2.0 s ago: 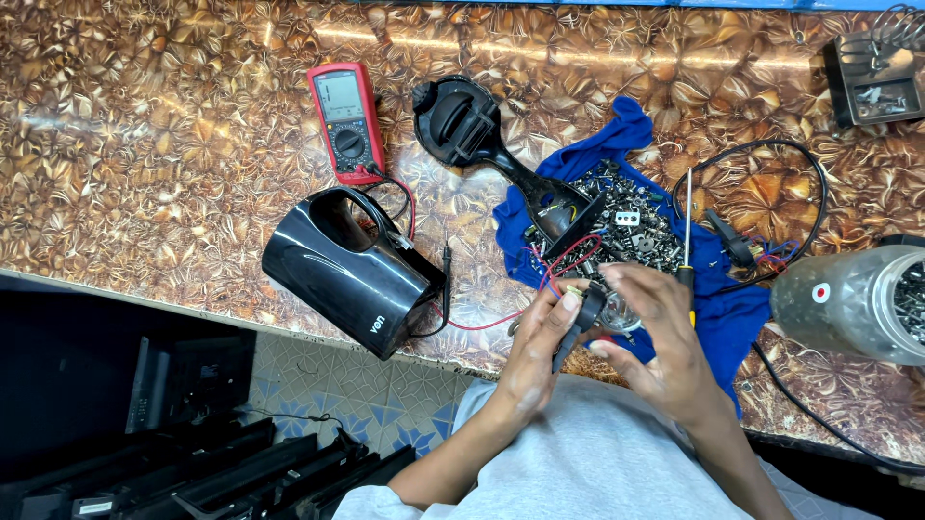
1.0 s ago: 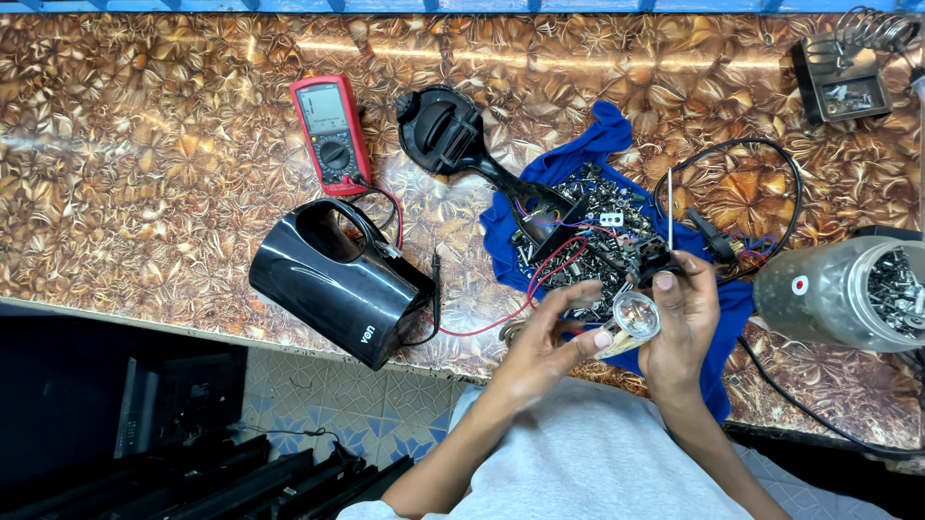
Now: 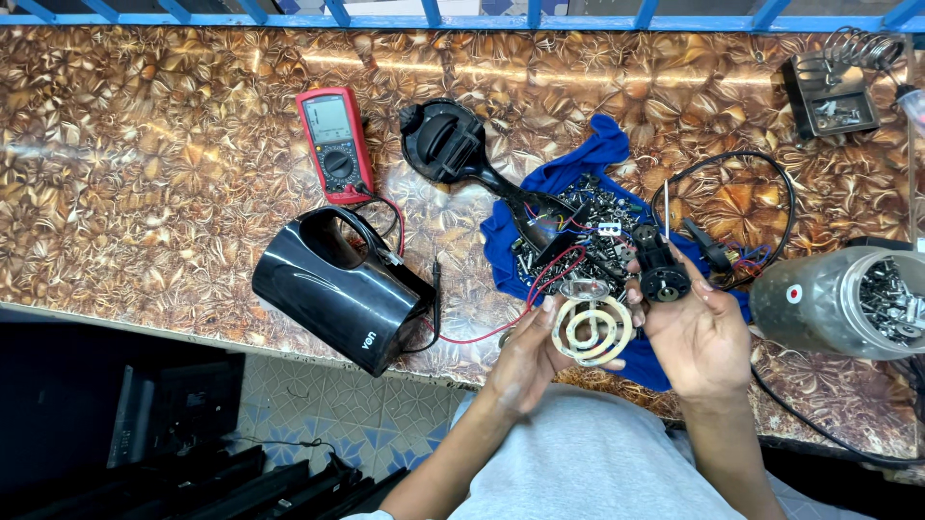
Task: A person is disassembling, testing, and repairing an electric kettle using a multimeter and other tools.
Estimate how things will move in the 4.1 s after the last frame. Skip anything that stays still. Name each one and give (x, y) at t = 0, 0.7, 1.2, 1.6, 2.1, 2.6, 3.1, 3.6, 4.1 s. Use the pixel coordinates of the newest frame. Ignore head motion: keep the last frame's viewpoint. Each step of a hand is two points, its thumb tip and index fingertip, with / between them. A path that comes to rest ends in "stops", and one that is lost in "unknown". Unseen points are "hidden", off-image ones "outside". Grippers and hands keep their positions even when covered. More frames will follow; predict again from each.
black kettle thermostat switch assembly: (658, 266) (641, 281) (625, 297) (628, 293) (624, 291) (621, 293) stops
left hand: (554, 299)/(602, 299) (611, 344)/(600, 280) (617, 350)/(594, 292) (616, 346)/(589, 289) (611, 346)/(583, 293) (612, 346)/(584, 294) (612, 343)/(584, 292) (611, 345)/(587, 285) (608, 340)/(583, 300)
right hand: (699, 284)/(654, 243) (660, 323)/(663, 255) (637, 331)/(645, 270) (642, 327)/(651, 271) (637, 327)/(647, 283) (632, 328)/(643, 287) stops

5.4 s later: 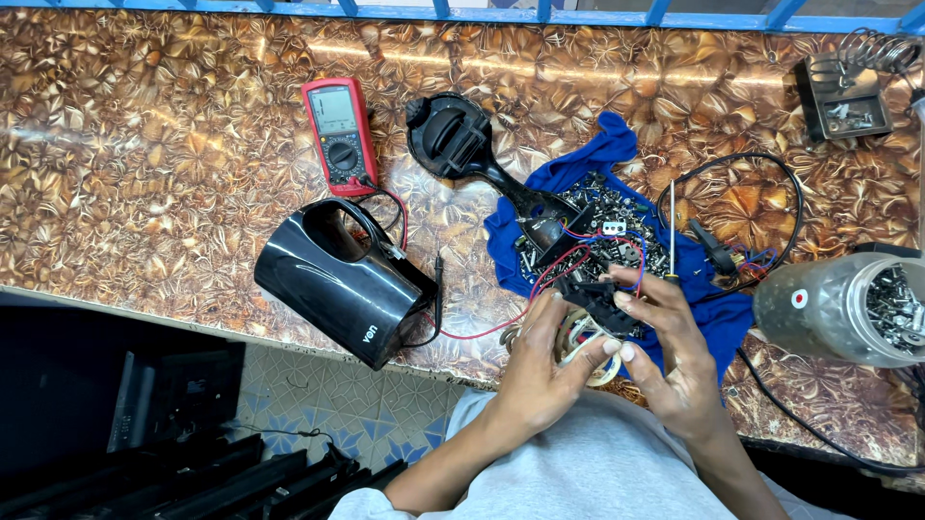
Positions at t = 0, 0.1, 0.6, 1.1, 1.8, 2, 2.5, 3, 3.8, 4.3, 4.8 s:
black kettle thermostat switch assembly: (597, 302) (597, 300) (615, 309) (618, 314) (624, 320) (632, 319) (635, 312) (633, 324) (642, 345) (648, 356) (656, 368)
cream coiled heating element with metal head: (588, 347) (588, 343) (614, 352) (612, 365) (614, 371) (628, 371) (629, 367) (614, 371) (617, 383) (619, 389) (618, 392)
left hand: (614, 341)/(603, 303) (611, 333)/(603, 280) (590, 320)/(600, 303) (609, 339)/(613, 296) (608, 344)/(609, 306) (619, 345)/(619, 301) (615, 333)/(621, 300) (596, 338)/(614, 308) (592, 345)/(618, 341) (592, 354)/(622, 333) (605, 364)/(631, 337)
right hand: (626, 344)/(615, 302) (620, 347)/(614, 296) (636, 333)/(633, 295) (636, 341)/(646, 293) (630, 349)/(636, 292) (641, 343)/(647, 293) (643, 336)/(651, 287) (641, 346)/(636, 296) (648, 354)/(649, 321) (653, 362)/(654, 327) (659, 369)/(662, 335)

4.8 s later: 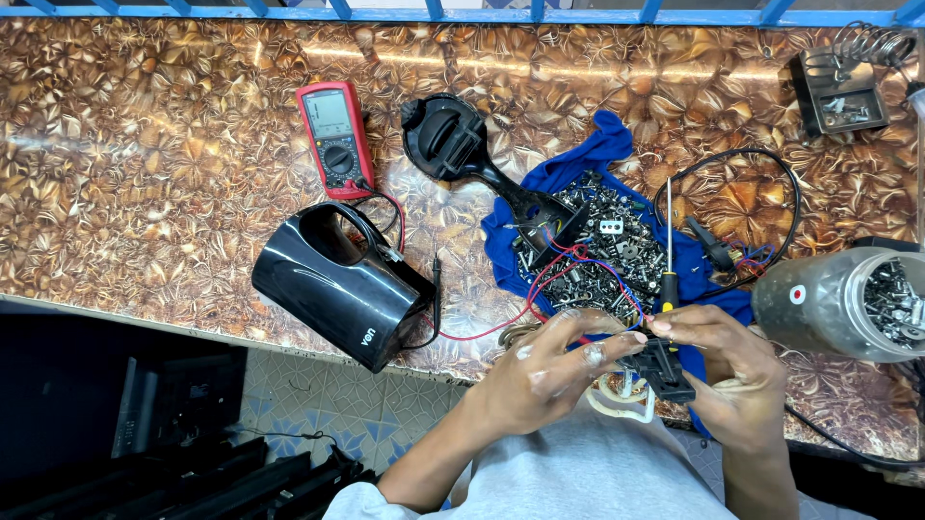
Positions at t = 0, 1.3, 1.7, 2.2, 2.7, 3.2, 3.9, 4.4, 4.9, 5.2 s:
black kettle thermostat switch assembly: (659, 367) (662, 355) (661, 353) (653, 344) (636, 341) (624, 320) (579, 293) (580, 293) (567, 279) (568, 279)
cream coiled heating element with metal head: (622, 391) (622, 386) (622, 383) (621, 379) (616, 370) (620, 359) (624, 356) (623, 355) (611, 344) (598, 348)
left hand: (607, 364)/(634, 336) (611, 358)/(634, 329) (610, 357)/(634, 328) (608, 354)/(629, 319) (598, 340)/(618, 317) (597, 326)/(603, 304) (567, 310)/(564, 288) (567, 309)/(559, 311) (551, 298)/(551, 289) (557, 295)/(565, 279)
right hand: (662, 367)/(664, 333) (649, 363)/(661, 321) (650, 365)/(663, 321) (642, 359)/(653, 309) (637, 348)/(647, 304) (641, 346)/(648, 292) (641, 363)/(646, 322) (641, 363)/(645, 322) (621, 342)/(625, 311) (587, 348)/(581, 318)

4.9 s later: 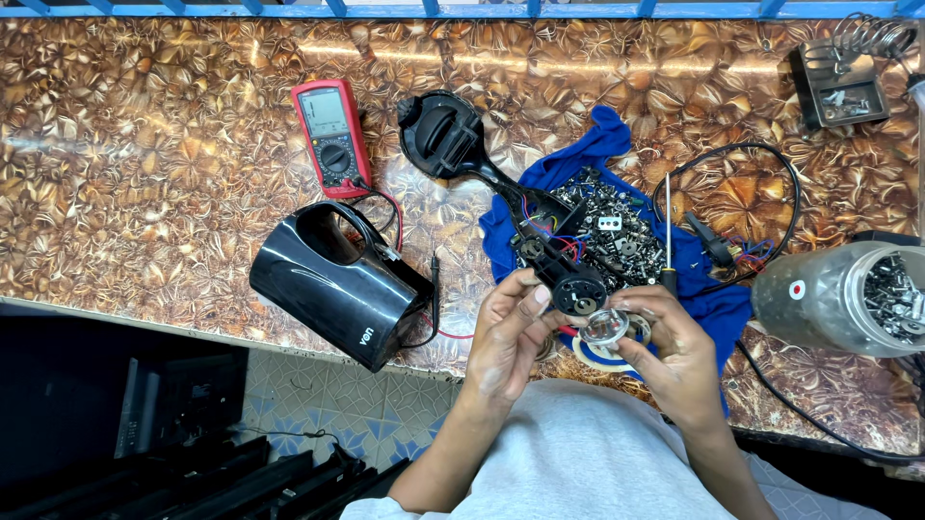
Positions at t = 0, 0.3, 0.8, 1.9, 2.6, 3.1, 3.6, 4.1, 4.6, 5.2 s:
black kettle thermostat switch assembly: (562, 274) (563, 274) (563, 273) (466, 303) (447, 276) (452, 263) (437, 269) (439, 256) (442, 243) (451, 243)
cream coiled heating element with metal head: (607, 339) (594, 343) (587, 341) stops
left hand: (546, 293)/(546, 284) (552, 290)/(559, 274) (553, 290)/(560, 276) (462, 318)/(446, 283) (441, 296)/(434, 270) (450, 280)/(447, 262) (429, 291)/(427, 263) (420, 274)/(427, 256) (436, 262)/(436, 256) (451, 259)/(445, 255)
right hand: (617, 338)/(621, 306) (584, 344)/(577, 313) (578, 346)/(572, 309) stops

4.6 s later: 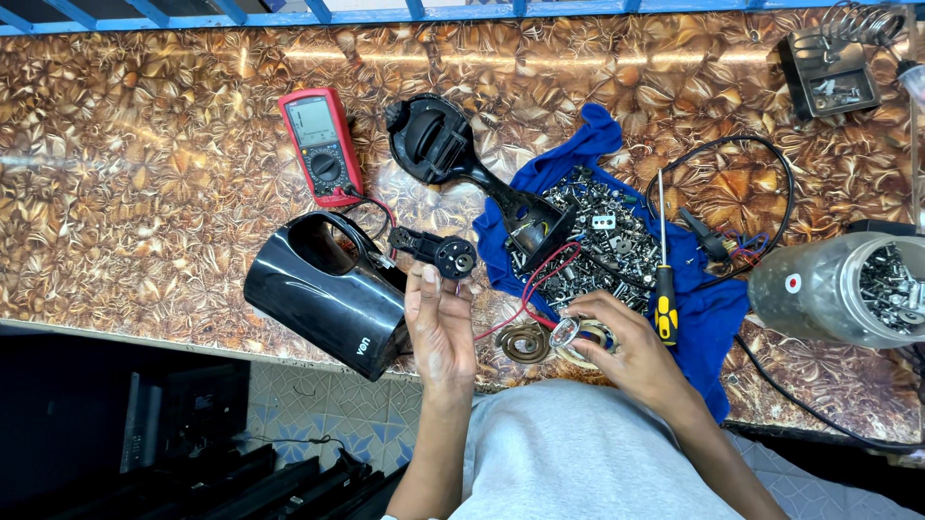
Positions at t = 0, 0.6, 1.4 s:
left hand: (428, 271)/(428, 264) (443, 267)/(437, 263) (447, 267)/(441, 261)

